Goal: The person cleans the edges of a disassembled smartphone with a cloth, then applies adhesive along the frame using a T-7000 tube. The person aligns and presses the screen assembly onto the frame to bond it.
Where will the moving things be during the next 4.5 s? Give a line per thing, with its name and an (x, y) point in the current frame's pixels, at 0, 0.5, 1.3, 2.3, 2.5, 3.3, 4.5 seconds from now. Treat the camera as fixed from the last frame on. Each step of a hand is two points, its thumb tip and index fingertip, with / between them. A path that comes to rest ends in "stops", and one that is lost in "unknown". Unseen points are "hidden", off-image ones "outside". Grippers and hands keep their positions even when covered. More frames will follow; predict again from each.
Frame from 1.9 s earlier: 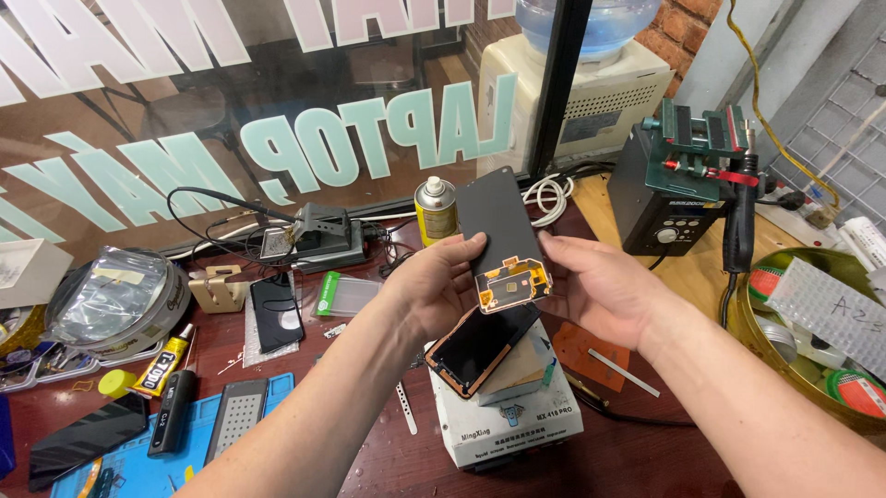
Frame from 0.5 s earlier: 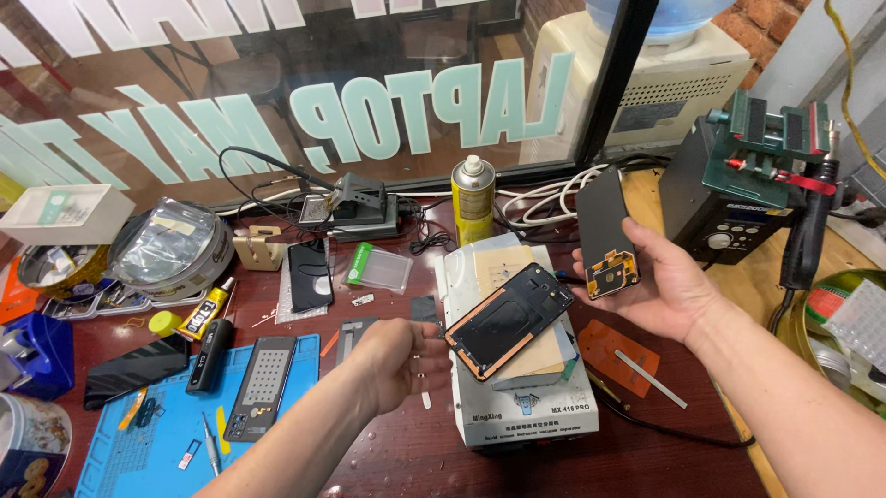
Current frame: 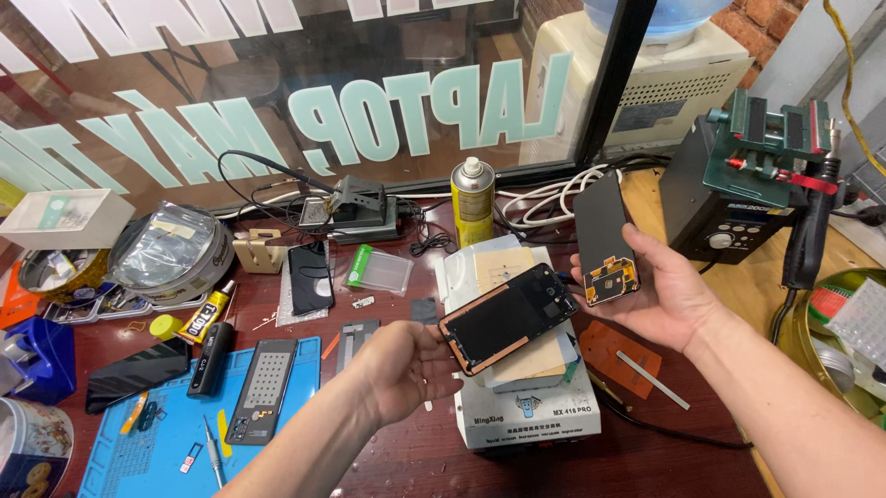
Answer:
black phone screen panel with orange flex cable: (604, 238) (608, 267) (565, 199) (561, 169) (560, 155) (517, 214) (564, 171)
black smartphone frame with copper edging: (508, 318) (493, 300) (496, 276) (500, 256) (510, 249) (494, 247) (499, 244)
left hand: (431, 336)/(468, 337) (383, 242)/(456, 270) (396, 235)/(466, 243) (449, 230)/(495, 222) (462, 227)/(508, 217) (462, 215)/(518, 215) (462, 212)/(510, 217)
right hand: (628, 225)/(593, 238) (634, 260)/(602, 264) (582, 200)/(562, 210) (564, 207)/(561, 192) (566, 206)/(562, 191) (502, 255)/(538, 215) (565, 209)/(559, 205)

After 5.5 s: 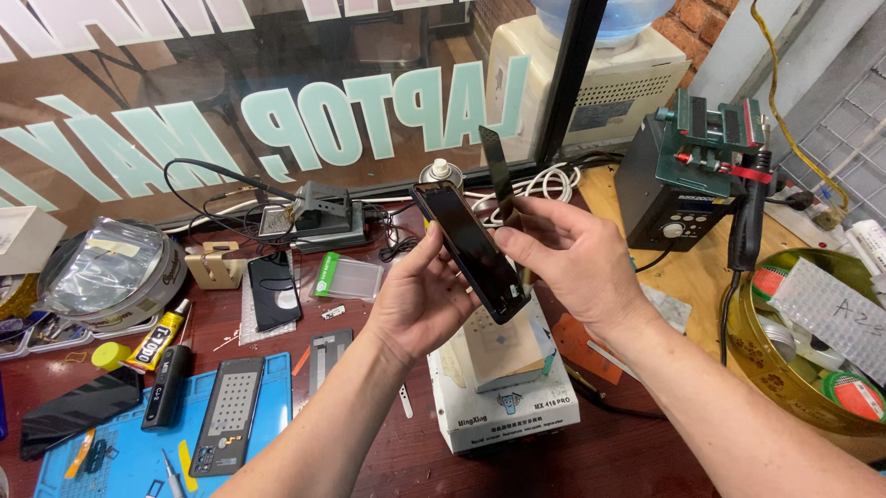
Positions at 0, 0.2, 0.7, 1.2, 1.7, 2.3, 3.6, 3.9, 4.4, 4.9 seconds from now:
black phone screen panel with orange flex cable: (498, 177) (488, 187) (507, 171) (479, 203) (483, 221) (472, 252) (474, 253) (476, 254) (481, 255) (492, 243)
left hand: (430, 222)/(468, 229) (430, 222)/(471, 227) (412, 219)/(472, 219) (426, 218)/(472, 219) (433, 221)/(476, 221) (440, 234)/(471, 241) (444, 237)/(477, 237) (449, 233)/(477, 236) (453, 233)/(479, 235) (463, 231)/(488, 230)
right hand: (507, 239)/(506, 206) (505, 237)/(505, 207) (516, 227)/(510, 202) (480, 258)/(499, 216) (477, 266)/(504, 222) (474, 283)/(488, 243) (474, 285)/(481, 247) (481, 280)/(479, 245) (482, 280)/(483, 245) (495, 272)/(490, 236)

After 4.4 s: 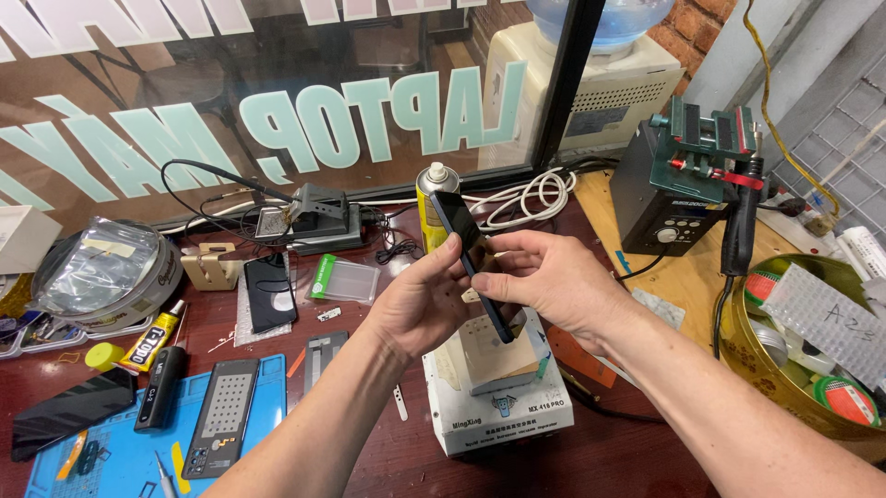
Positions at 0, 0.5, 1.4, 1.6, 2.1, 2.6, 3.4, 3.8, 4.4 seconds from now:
left hand: (450, 235)/(475, 237) (460, 233)/(484, 232) (462, 239)/(484, 231) (462, 239)/(485, 230) (460, 242)/(475, 244) (472, 254)/(474, 241) (470, 250)/(485, 243) (477, 266)/(477, 251) (473, 257)/(467, 239)
right hand: (478, 283)/(480, 248) (491, 275)/(487, 238) (488, 283)/(483, 247) (488, 285)/(482, 250) (480, 284)/(478, 247) (540, 244)/(522, 263) (531, 286)/(522, 281) (517, 288)/(511, 280) (508, 290)/(505, 263)

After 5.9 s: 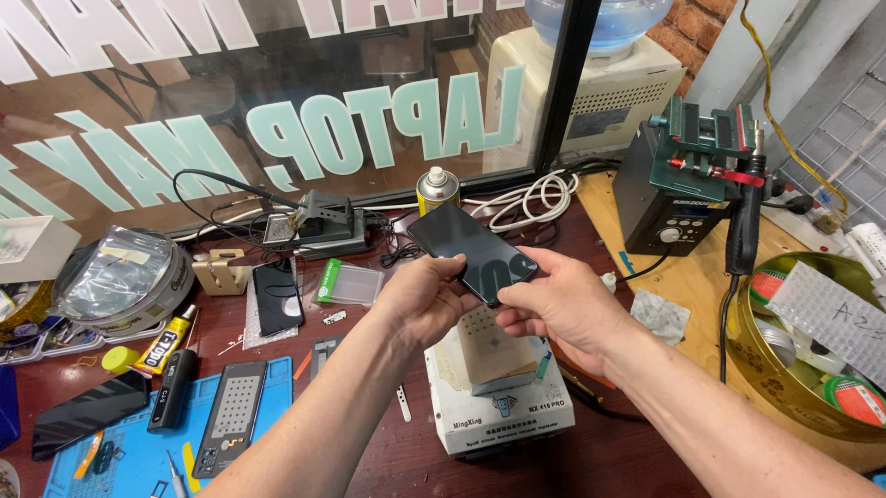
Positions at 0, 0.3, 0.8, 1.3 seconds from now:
right hand: (503, 293)/(495, 257) (497, 294)/(496, 250) (510, 287)/(504, 257) (513, 287)/(502, 281)

